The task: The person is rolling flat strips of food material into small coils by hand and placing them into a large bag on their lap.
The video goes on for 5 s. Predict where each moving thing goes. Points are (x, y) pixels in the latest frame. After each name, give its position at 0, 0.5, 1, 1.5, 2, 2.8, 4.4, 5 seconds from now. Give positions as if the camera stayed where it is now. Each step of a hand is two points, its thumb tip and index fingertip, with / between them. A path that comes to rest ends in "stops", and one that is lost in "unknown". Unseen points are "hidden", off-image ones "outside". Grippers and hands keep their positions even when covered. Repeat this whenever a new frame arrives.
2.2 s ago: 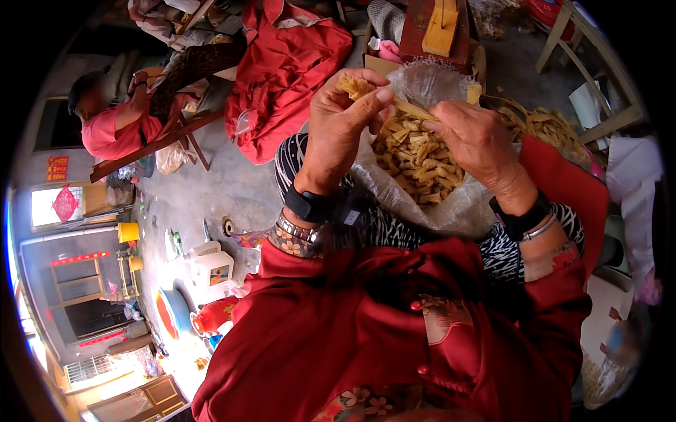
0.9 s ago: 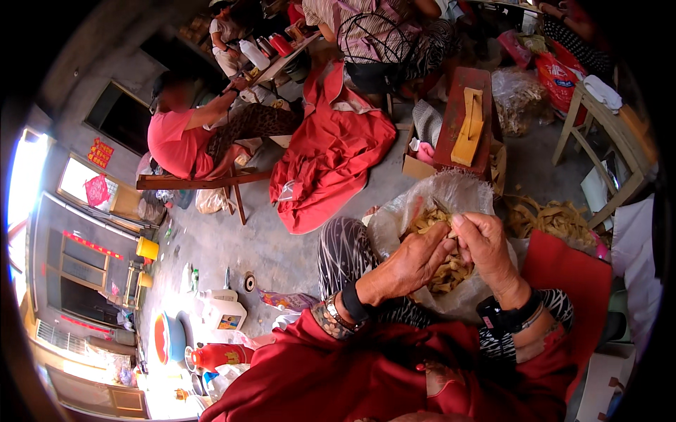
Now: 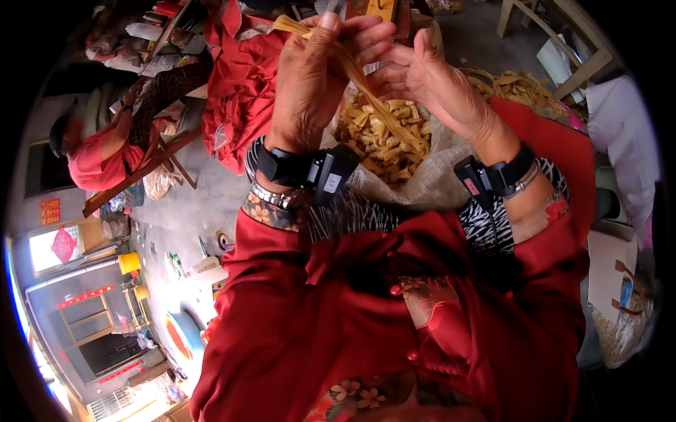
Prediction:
short yellow tofu skin strip: (354, 72) (358, 96) (334, 115) (403, 76) (392, 95) (370, 89) (483, 36) hidden
small knotted tofu skin piece: hidden hidden hidden (279, 107) (305, 106) hidden hidden hidden
left hand: (327, 13)/(367, 21) (346, 83)/(347, 82) (280, 104)/(286, 113) (255, 100)/(277, 97) (307, 88)/(321, 91) (354, 110)/(388, 110) (349, 108)/(355, 103) (376, 122)/(385, 109)
right hand: (426, 30)/(360, 60) (369, 101)/(371, 118) (384, 115)/(396, 127) (380, 75)/(372, 82) (378, 65)/(357, 76) (363, 88)/(348, 93) (497, 31)/(500, 35) (473, 52)/(469, 57)

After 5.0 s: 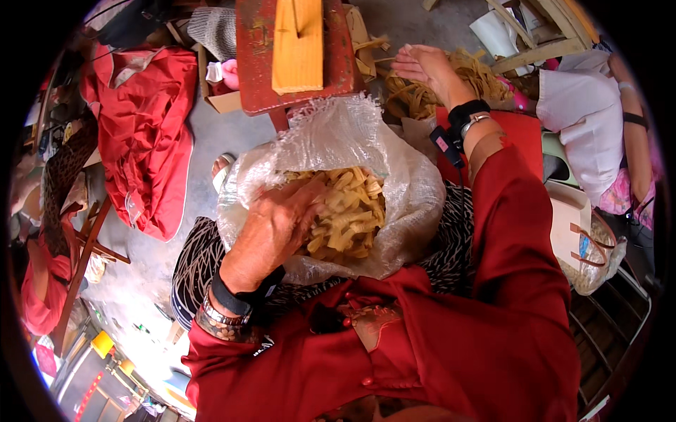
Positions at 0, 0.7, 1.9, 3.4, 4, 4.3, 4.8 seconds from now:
long yellow tofu skin strip: hidden (404, 80) (416, 214) (452, 198) (359, 224) (301, 197) (317, 195)
left hand: (315, 208)/(323, 186) (322, 210)/(323, 186) (372, 174)/(400, 189) (366, 173)/(378, 194) (296, 187)/(305, 221) (291, 208)/(269, 198) (303, 199)/(280, 181)
right hand: (409, 46)/(402, 50) (397, 101)/(400, 94) (451, 201)/(448, 165) (576, 208)/(524, 200) (409, 177)/(371, 177) (295, 125)/(297, 150) (289, 141)/(299, 154)

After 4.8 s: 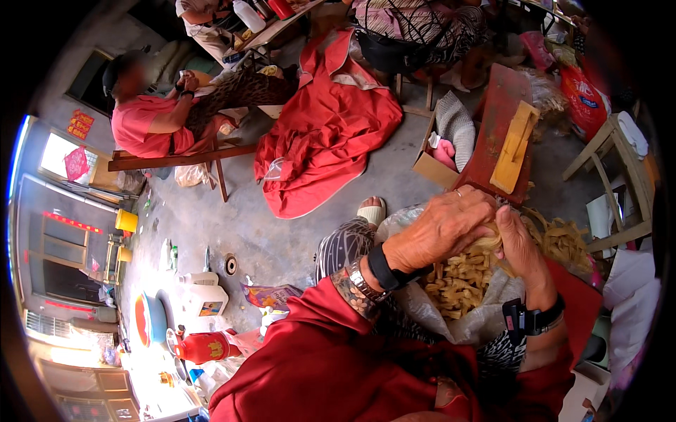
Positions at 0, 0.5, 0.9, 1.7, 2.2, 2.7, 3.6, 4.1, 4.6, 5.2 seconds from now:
long yellow tofu skin strip: (490, 238) (472, 214) (480, 222) (482, 218) (489, 220) (490, 215) (498, 199) (532, 145) (535, 163) (503, 222)
left hand: (489, 233)/(491, 215) (481, 205)/(484, 203) (488, 191)/(497, 201) (476, 180)/(496, 200) (453, 161)/(486, 191) (479, 194)/(484, 203) (471, 161)/(470, 165) (511, 118)/(510, 124) (481, 188)/(469, 199) (498, 224)/(502, 235)
right hand: (499, 204)/(479, 220) (489, 216)/(485, 213) (494, 212)/(478, 204) (509, 203)/(494, 203) (499, 227)/(502, 237) (498, 225)/(501, 229) (518, 212)/(514, 228) (545, 156)/(545, 173) (542, 173)/(531, 181) (481, 254)/(481, 248)

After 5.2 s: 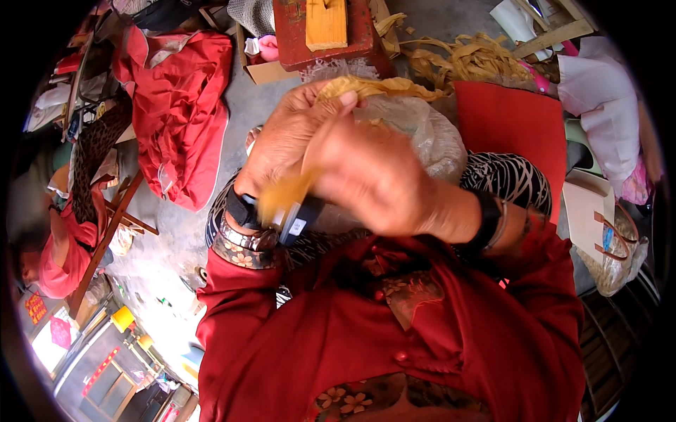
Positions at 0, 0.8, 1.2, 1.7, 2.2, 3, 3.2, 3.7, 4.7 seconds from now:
long yellow tofu skin strip: (343, 93) (365, 106) (371, 97) (372, 110) (346, 93) (335, 96) (331, 103) (323, 97) (332, 10)
left hand: (344, 96)/(363, 104) (357, 77)/(358, 73) (384, 103)/(382, 56) (335, 63)/(392, 70) (287, 55)/(352, 69) (298, 54)/(349, 83) (277, 56)/(331, 85) (349, 90)/(355, 92) (296, 3)/(298, 3)
right hand: (321, 167)/(324, 153) (376, 76)/(361, 84) (398, 75)/(373, 79) (406, 59)/(379, 58) (380, 95)/(371, 90) (352, 103)/(339, 100) (352, 109)/(346, 125) (357, 111)/(368, 119) (360, 15)/(365, 36)

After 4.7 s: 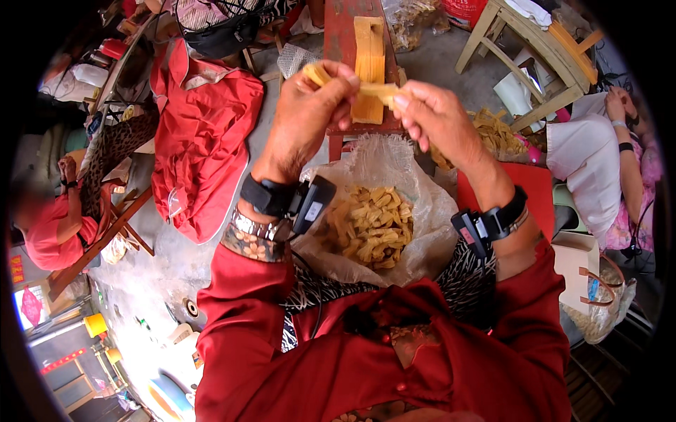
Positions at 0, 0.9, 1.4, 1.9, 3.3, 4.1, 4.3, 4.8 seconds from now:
long yellow tofu skin strip: (378, 92) (395, 77) (392, 117) (388, 222) (389, 219) (375, 206) (370, 206) (380, 216)
small knotted tofu skin piece: hidden (324, 68) (385, 247) hidden hidden hidden hidden hidden
left hand: (354, 79)/(355, 79) (338, 63)/(337, 67) (389, 228)/(382, 227) (423, 171)/(430, 194) (377, 214)/(388, 209) (373, 176)/(378, 165) (380, 174)/(386, 173) (378, 177)/(394, 174)
right hand: (398, 100)/(397, 117) (397, 81)/(399, 94) (399, 134)/(395, 140) (330, 300)/(345, 289) (382, 187)/(367, 164) (386, 198)/(369, 181) (377, 202)/(356, 186) (400, 205)/(369, 203)

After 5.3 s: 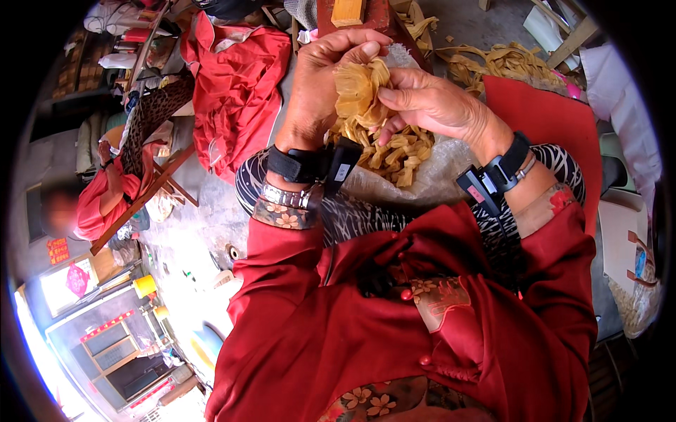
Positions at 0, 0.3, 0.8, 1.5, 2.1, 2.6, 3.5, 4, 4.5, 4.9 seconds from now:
long yellow tofu skin strip: (361, 91) (372, 80) (372, 77) (362, 84) (348, 105) (339, 111) (360, 101) (368, 113) (331, 100) (327, 4)
left hand: (374, 46)/(385, 42) (361, 67)/(389, 47) (325, 64)/(380, 39) (328, 55)/(363, 60) (323, 70)/(373, 78) (308, 73)/(360, 86) (283, 59)/(340, 69) (347, 91)/(353, 96) (292, 87)/(301, 87) (281, 2)/(295, 3)
right hand: (383, 89)/(360, 100) (398, 68)/(368, 75) (395, 65)/(366, 68) (387, 70)/(370, 68) (367, 110)/(369, 90) (386, 110)/(400, 117) (427, 133)/(440, 139) (396, 138)/(391, 124) (379, 107)/(401, 136) outside/(395, 13)

